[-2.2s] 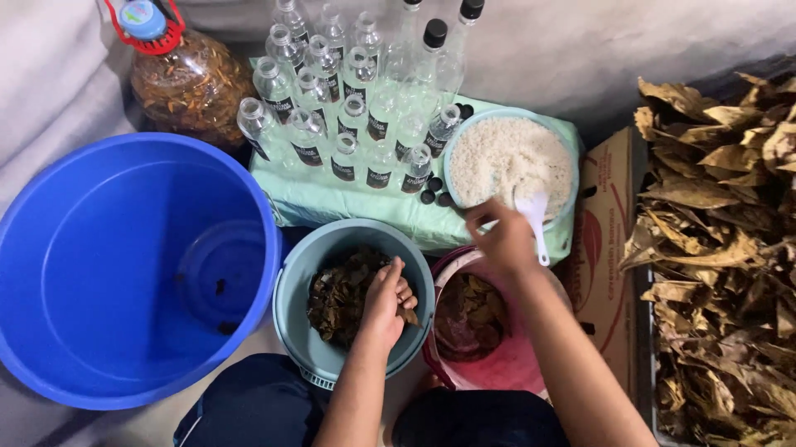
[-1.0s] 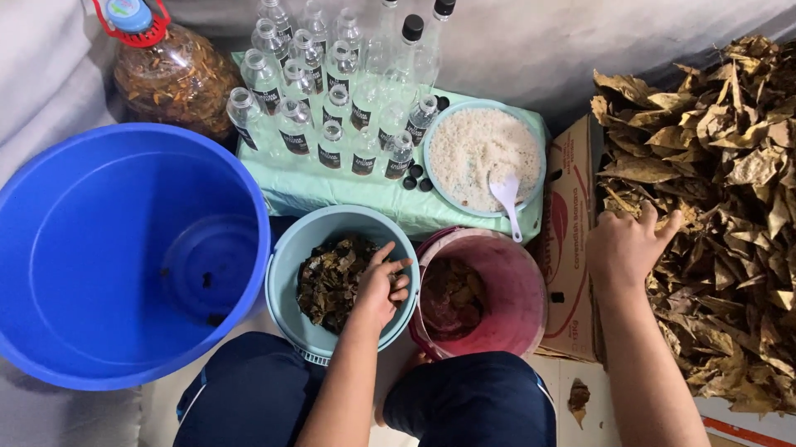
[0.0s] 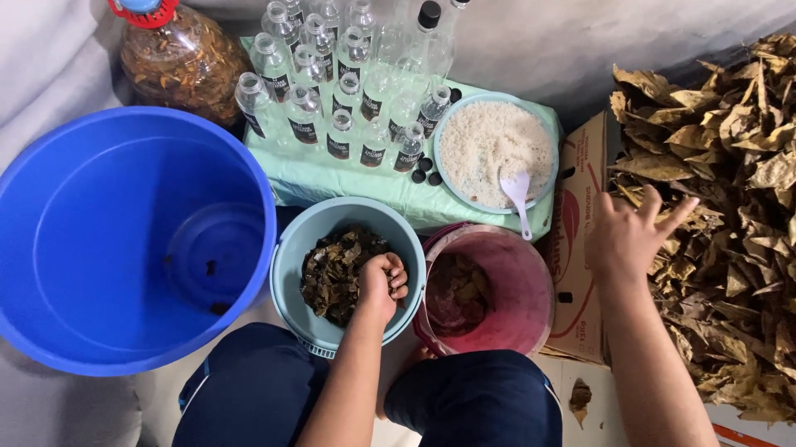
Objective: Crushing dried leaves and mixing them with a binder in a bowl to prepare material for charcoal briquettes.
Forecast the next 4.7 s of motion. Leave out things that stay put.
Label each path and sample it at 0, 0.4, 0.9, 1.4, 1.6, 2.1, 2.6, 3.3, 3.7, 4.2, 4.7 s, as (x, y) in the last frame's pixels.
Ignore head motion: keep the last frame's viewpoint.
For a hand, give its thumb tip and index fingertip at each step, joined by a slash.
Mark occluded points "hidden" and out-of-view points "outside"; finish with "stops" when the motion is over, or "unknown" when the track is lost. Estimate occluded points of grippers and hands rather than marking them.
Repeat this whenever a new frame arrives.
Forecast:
dried brown leaf: hidden hidden (580, 203) (385, 245) (378, 246) (378, 245) (373, 258) hidden hidden hidden hidden
left hand: (391, 266)/(393, 266) (392, 266)/(395, 266) (403, 269)/(416, 259) (380, 231)/(397, 227) (365, 233)/(385, 229) (361, 239)/(360, 237) (363, 239)/(364, 247) (348, 243)/(366, 243) (343, 238)/(357, 266) (350, 240)/(361, 265) (385, 240)/(390, 234)
right hand: (605, 217)/(605, 207) (612, 209)/(612, 186) (561, 222)/(556, 210) (384, 290)/(374, 280) (371, 289)/(366, 271) (369, 273)/(349, 254) (373, 269)/(368, 254) (423, 247)/(419, 234) (651, 193)/(651, 167) (666, 179)/(667, 172) (571, 190)/(568, 185)

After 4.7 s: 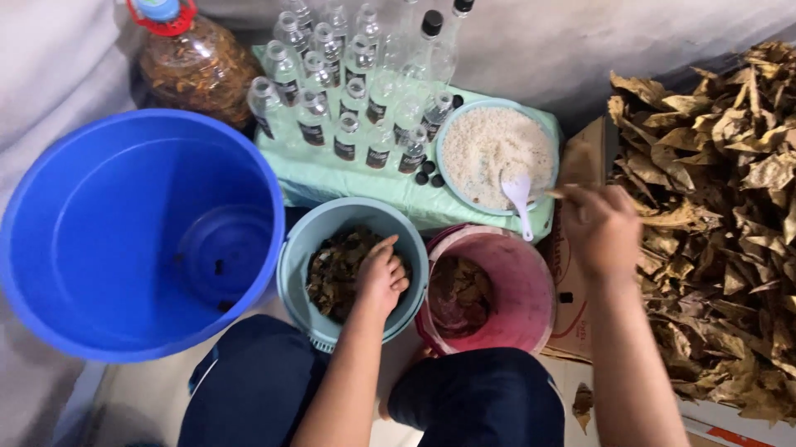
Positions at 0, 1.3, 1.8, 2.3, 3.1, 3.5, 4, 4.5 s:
dried brown leaf: (555, 194) (378, 250) (374, 241) (374, 247) (375, 256) (367, 251) hidden hidden
left hand: (390, 243)/(394, 237) (323, 225)/(346, 244) (370, 239)/(376, 235) (357, 229)/(345, 215) (360, 228)/(363, 224) (355, 232)/(376, 238) (335, 217)/(352, 223) (359, 225)/(360, 215)
right hand: (572, 195)/(570, 190) (375, 250)/(363, 247) (382, 237)/(375, 219) (387, 240)/(377, 230) (390, 233)/(382, 259) (377, 246)/(383, 211) (356, 241)/(340, 225) (372, 229)/(366, 213)

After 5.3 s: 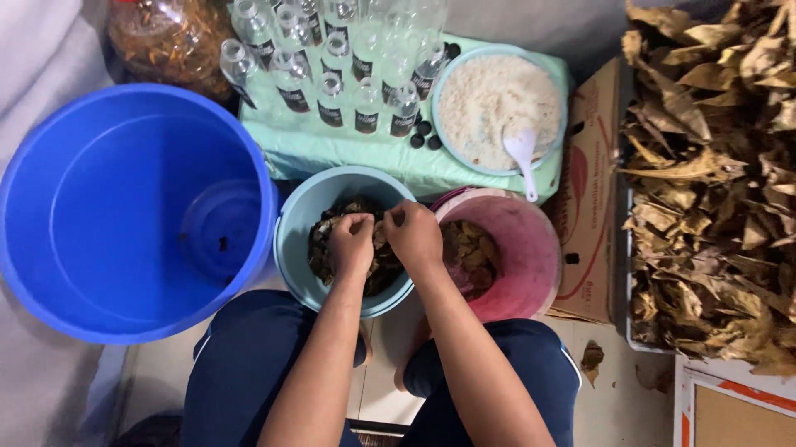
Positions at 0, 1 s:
left hand: (366, 218)/(371, 219) (378, 243)/(375, 247)
right hand: (392, 217)/(394, 216) (701, 128)/(698, 112)

